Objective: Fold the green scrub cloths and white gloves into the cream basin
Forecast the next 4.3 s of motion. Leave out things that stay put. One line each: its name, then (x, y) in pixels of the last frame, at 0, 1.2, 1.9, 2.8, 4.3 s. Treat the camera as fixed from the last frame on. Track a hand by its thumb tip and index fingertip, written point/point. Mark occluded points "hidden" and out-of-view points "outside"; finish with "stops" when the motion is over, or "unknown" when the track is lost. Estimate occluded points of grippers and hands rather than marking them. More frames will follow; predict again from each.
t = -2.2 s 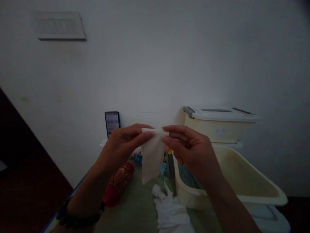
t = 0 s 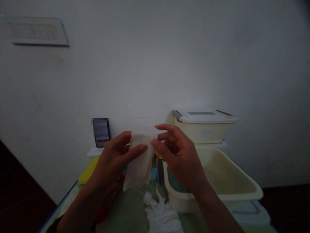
off-white glove: (140, 157) (135, 155) (136, 155) (136, 156) (140, 159)
left hand: (147, 146)/(144, 138) (139, 139)/(136, 139) (135, 131)/(141, 136) (136, 133)/(140, 135) (136, 142)/(138, 152)
right hand: (153, 141)/(155, 129) (146, 150)/(149, 150) (145, 154)/(148, 154) (149, 153)/(151, 152) (152, 148)/(152, 146)

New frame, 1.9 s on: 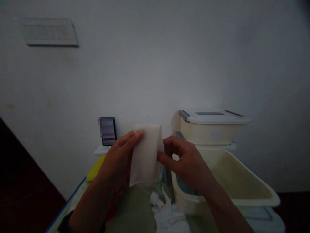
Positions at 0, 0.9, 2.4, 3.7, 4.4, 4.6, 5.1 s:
off-white glove: (146, 155) (147, 156) (150, 160) (153, 169) (154, 166) stops
left hand: (147, 132)/(151, 136) (148, 133)/(151, 135) (146, 142)/(149, 152) (153, 154)/(150, 133) (154, 154)/(152, 140) stops
right hand: (156, 154)/(159, 154) (159, 154)/(160, 153) (162, 149)/(162, 146) (162, 153)/(164, 151) (163, 151)/(166, 138) (165, 149)/(161, 139) (167, 151)/(164, 142)

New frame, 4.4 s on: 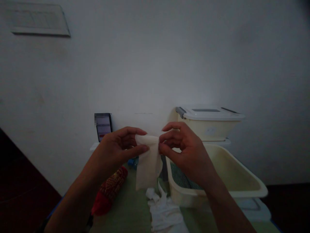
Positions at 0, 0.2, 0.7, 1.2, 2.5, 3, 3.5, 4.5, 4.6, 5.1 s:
off-white glove: (148, 161) (149, 159) (150, 160) (149, 162) (161, 158) (162, 158) (163, 158) (166, 167) stops
left hand: (149, 149)/(146, 135) (150, 149)/(147, 135) (150, 150)/(147, 136) (151, 149)/(147, 137) (153, 144)/(163, 141) (153, 149)/(155, 148) (156, 154)/(154, 139) (152, 154)/(149, 155) (152, 155)/(151, 157) (158, 157)/(153, 154)
right hand: (157, 146)/(160, 132) (159, 144)/(155, 133) (161, 145)/(158, 137) (162, 146)/(149, 149) (164, 136)/(169, 129) (165, 136)/(170, 129) (164, 136)/(170, 129) (166, 131)/(166, 130) stops

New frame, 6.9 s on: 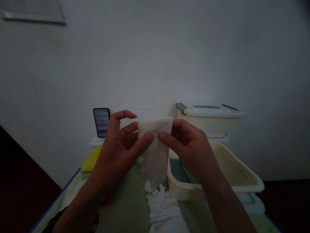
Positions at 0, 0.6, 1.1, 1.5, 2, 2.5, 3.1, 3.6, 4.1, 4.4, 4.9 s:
off-white glove: (155, 148) (159, 146) (163, 143) (164, 147) (164, 146) (163, 144) (158, 146) (162, 153) (159, 151) stops
left hand: (153, 135)/(136, 120) (165, 153)/(166, 151) (149, 139)/(153, 138) (156, 147)/(151, 141) (158, 150)/(151, 145) (158, 143)/(151, 144) (155, 140)/(146, 140) (159, 143)/(149, 132) (163, 152)/(162, 164) (161, 151)/(163, 162) (165, 157)/(167, 159)
right hand: (158, 134)/(160, 130) (159, 132)/(166, 129) (164, 129)/(171, 127) (164, 130)/(172, 128) (162, 128)/(171, 129) (162, 128)/(170, 129) (162, 131)/(169, 122) (156, 135)/(156, 131) (156, 137)/(155, 134) (157, 137)/(155, 132) (156, 135)/(156, 134)

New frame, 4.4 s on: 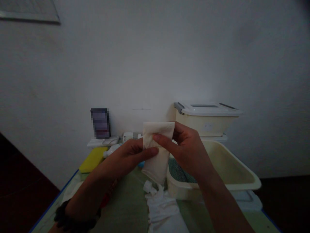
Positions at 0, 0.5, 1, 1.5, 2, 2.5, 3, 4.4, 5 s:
off-white glove: (157, 151) (157, 152) (154, 148) (159, 142) (155, 140) (161, 143) (155, 154) (159, 149) (155, 142)
left hand: (159, 152)/(161, 163) (163, 158)/(165, 160) (163, 161)/(166, 157) (166, 161)/(170, 159) (158, 146)/(167, 147) (164, 162)/(173, 159) (142, 142)/(155, 139) (157, 145)/(143, 139) (150, 139)/(140, 129)
right hand: (154, 137)/(153, 132) (154, 136)/(154, 135) (160, 132)/(156, 128) (167, 126)/(166, 123) (164, 131)/(159, 122) (167, 124)/(163, 125) (159, 134)/(155, 136) (154, 143)/(155, 134) (156, 141)/(156, 132)

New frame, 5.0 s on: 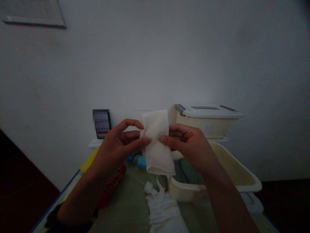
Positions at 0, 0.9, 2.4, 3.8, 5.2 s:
off-white glove: (157, 142) (157, 151) (151, 154) (152, 141) (146, 132)
left hand: (151, 139)/(142, 130) (150, 141)/(146, 132) (143, 139)/(147, 139) (154, 139)/(155, 128) (147, 131)/(148, 133)

